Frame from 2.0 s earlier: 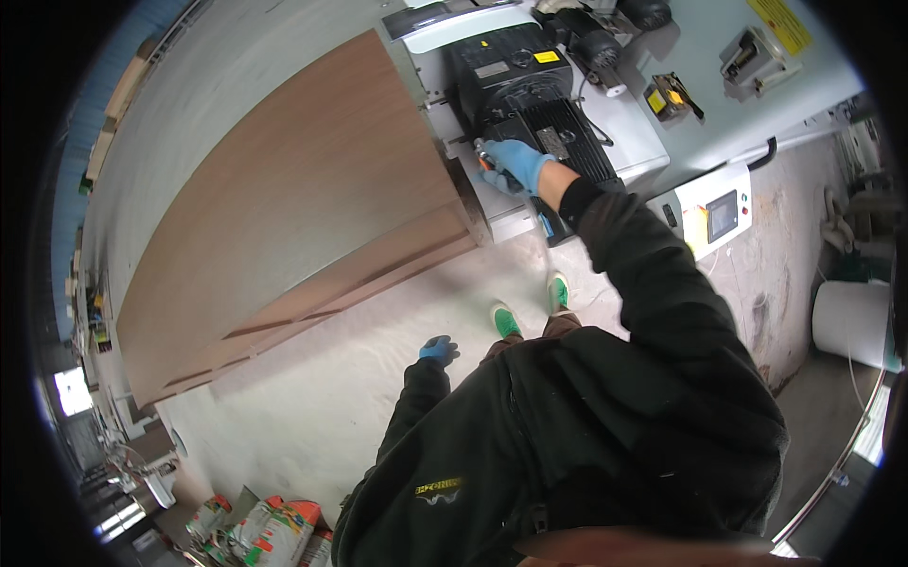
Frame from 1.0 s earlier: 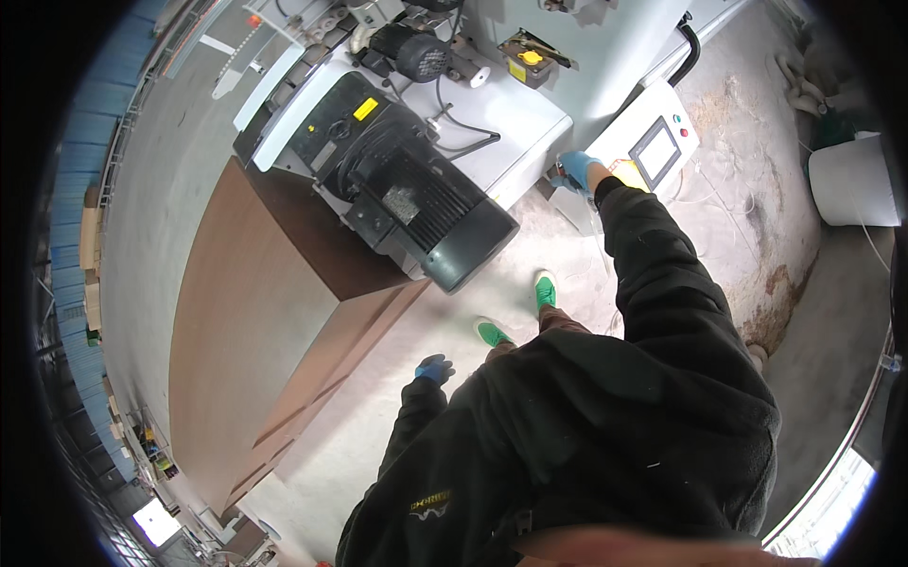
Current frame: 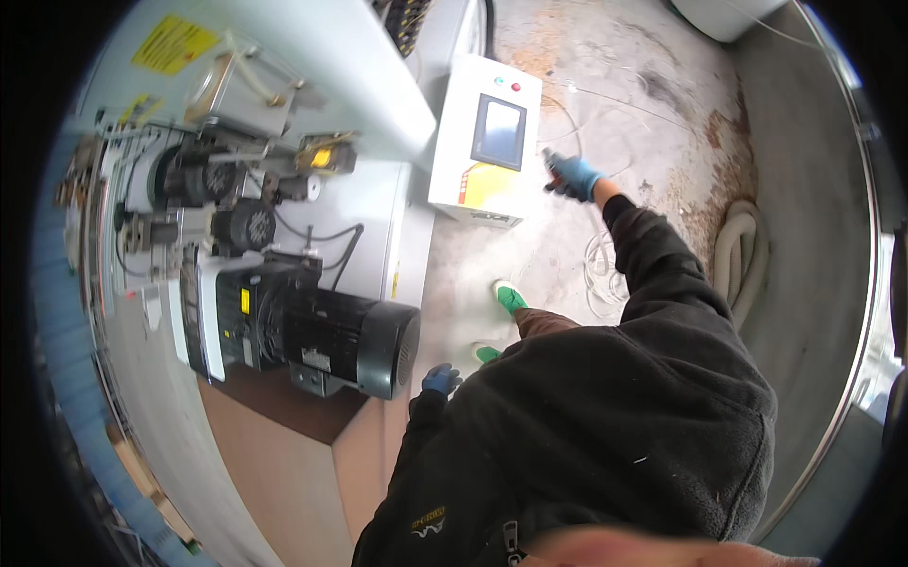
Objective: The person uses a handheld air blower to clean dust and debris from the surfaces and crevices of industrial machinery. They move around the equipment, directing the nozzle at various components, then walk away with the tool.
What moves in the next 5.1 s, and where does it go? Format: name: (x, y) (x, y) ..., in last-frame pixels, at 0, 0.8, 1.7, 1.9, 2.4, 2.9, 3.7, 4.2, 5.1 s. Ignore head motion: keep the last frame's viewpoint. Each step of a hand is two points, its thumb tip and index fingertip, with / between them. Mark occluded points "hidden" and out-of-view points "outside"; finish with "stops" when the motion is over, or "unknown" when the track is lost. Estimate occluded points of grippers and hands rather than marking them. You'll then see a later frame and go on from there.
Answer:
metal air blow gun with orange trigger: (549, 163) (551, 373) (612, 495) (616, 494) (644, 483) (653, 480) (673, 450) (687, 414) (615, 443)
long clear air hose: (596, 255) (511, 427) (556, 502) (565, 504) (585, 511) (593, 517) (627, 500) (638, 481) (595, 498)
left hand: (449, 365)/(447, 363) (499, 406)/(513, 384) (532, 485)/(525, 478) (538, 496)/(531, 489) (561, 511)/(555, 506) (573, 519)/(568, 515) (620, 506)/(621, 499) (623, 490)/(622, 484) (559, 504)/(559, 496)
right hand: (548, 159)/(554, 181) (572, 372)/(538, 376) (624, 493)/(616, 496) (625, 491)/(619, 493) (653, 481)/(644, 482) (660, 479)/(651, 480) (676, 448)/(665, 453) (686, 415)/(676, 420) (619, 438)/(611, 449)

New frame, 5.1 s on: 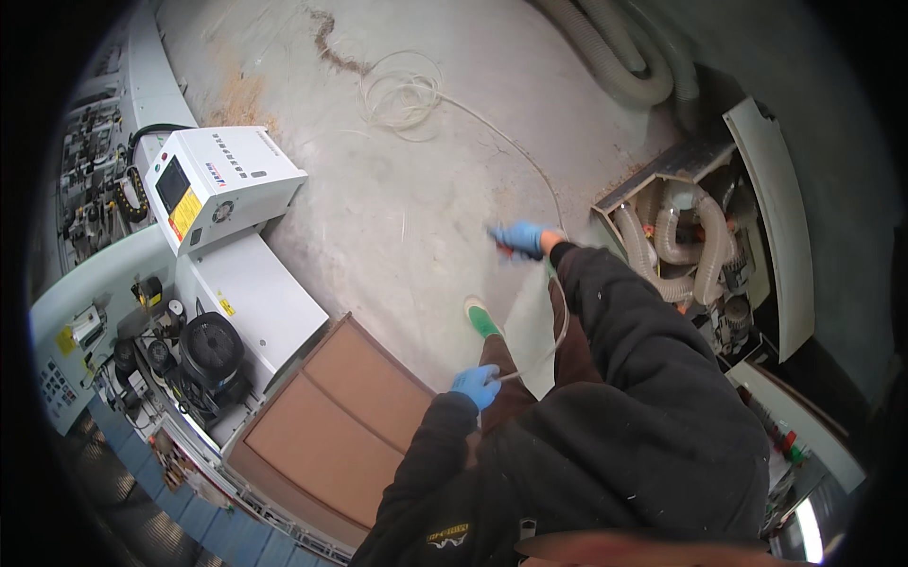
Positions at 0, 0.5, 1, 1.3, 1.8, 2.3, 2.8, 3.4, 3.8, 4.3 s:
metal air blow gun with orange trigger: (499, 240) (567, 314) (619, 308) (546, 330) (465, 368) (398, 406) (451, 416) (489, 486) (514, 531) outside
long clear air hose: (559, 337) (530, 418) (573, 428) (575, 451) (541, 462) (498, 469) (511, 475) (549, 492) (550, 550) (556, 559)
left hand: (498, 382)/(496, 370) (465, 431)/(465, 417) (533, 456)/(533, 443) (547, 478)/(547, 467) (522, 490)/(522, 478) (502, 495)/(500, 483) (505, 494)/(501, 489) (570, 502)/(568, 495) outside/(581, 565) outside
right hand: (491, 229)/(507, 251) (565, 310)/(557, 325) (618, 304)/(603, 317) (546, 330)/(545, 349) (457, 370)/(470, 378) (386, 404)/(407, 415) (438, 410)/(442, 418) (480, 486)/(485, 489) (504, 534)/(512, 534) (589, 484)/(573, 476)

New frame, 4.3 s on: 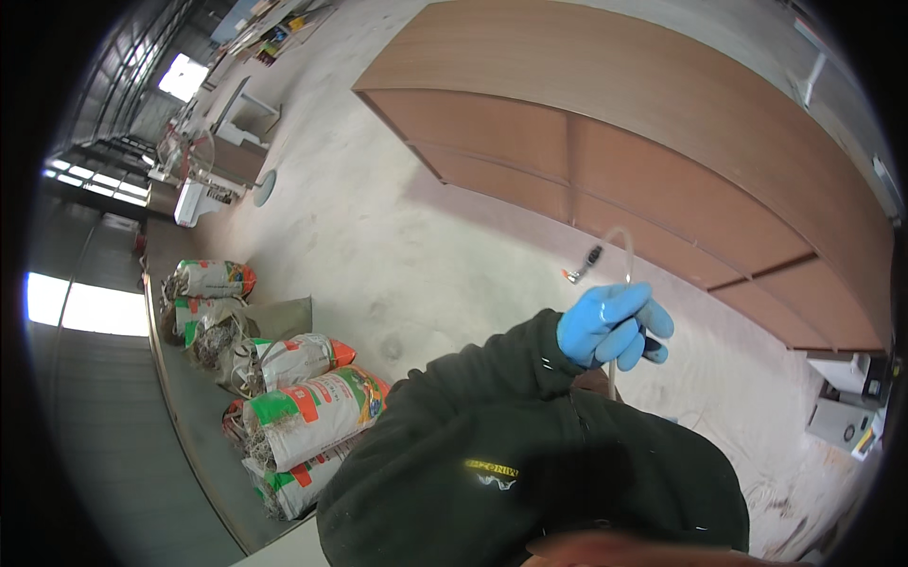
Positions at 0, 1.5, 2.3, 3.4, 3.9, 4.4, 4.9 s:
metal air blow gun with orange trigger: (583, 266) hidden (355, 192) (371, 98) (447, 94) (473, 81) (464, 84)
long clear air hose: (629, 259) (232, 292) (259, 147) outside outside (357, 8) outside
left hand: (633, 285)/(658, 327) (369, 275)/(365, 291) (298, 181)/(298, 193) (374, 34)/(375, 45) (400, 27)/(399, 35) (417, 2)/(424, 6) outside
right hand: (649, 421)/(669, 417) (130, 429)/(133, 446) (309, 210)/(322, 213) (379, 64)/(383, 67) (414, 33)/(421, 35) (436, 35)/(434, 44) outside

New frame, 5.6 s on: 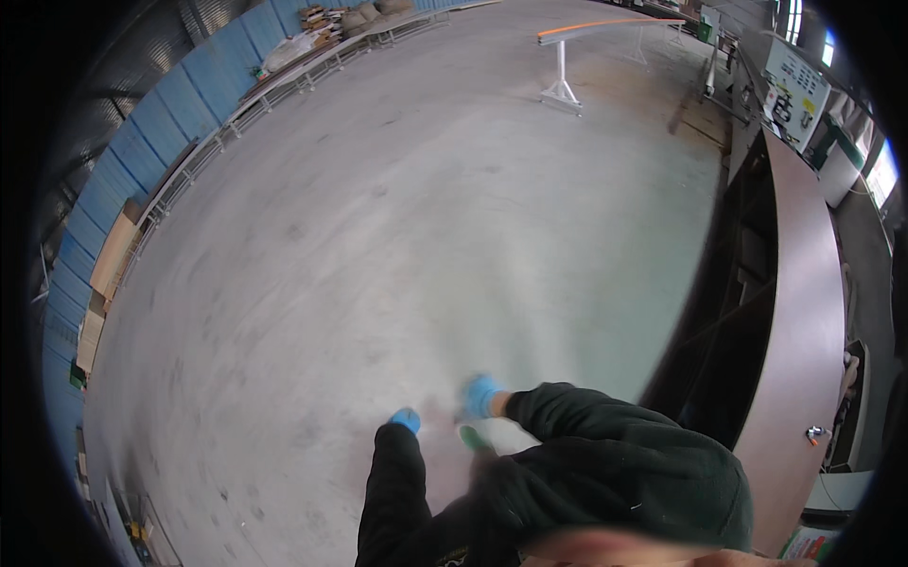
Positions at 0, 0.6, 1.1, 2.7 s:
left hand: (411, 415)/(411, 414) (369, 352)/(373, 358) (358, 279)/(364, 287) unknown
right hand: (468, 414)/(472, 405) (497, 342)/(509, 347) (470, 228)/(480, 235) (378, 151)/(385, 156)

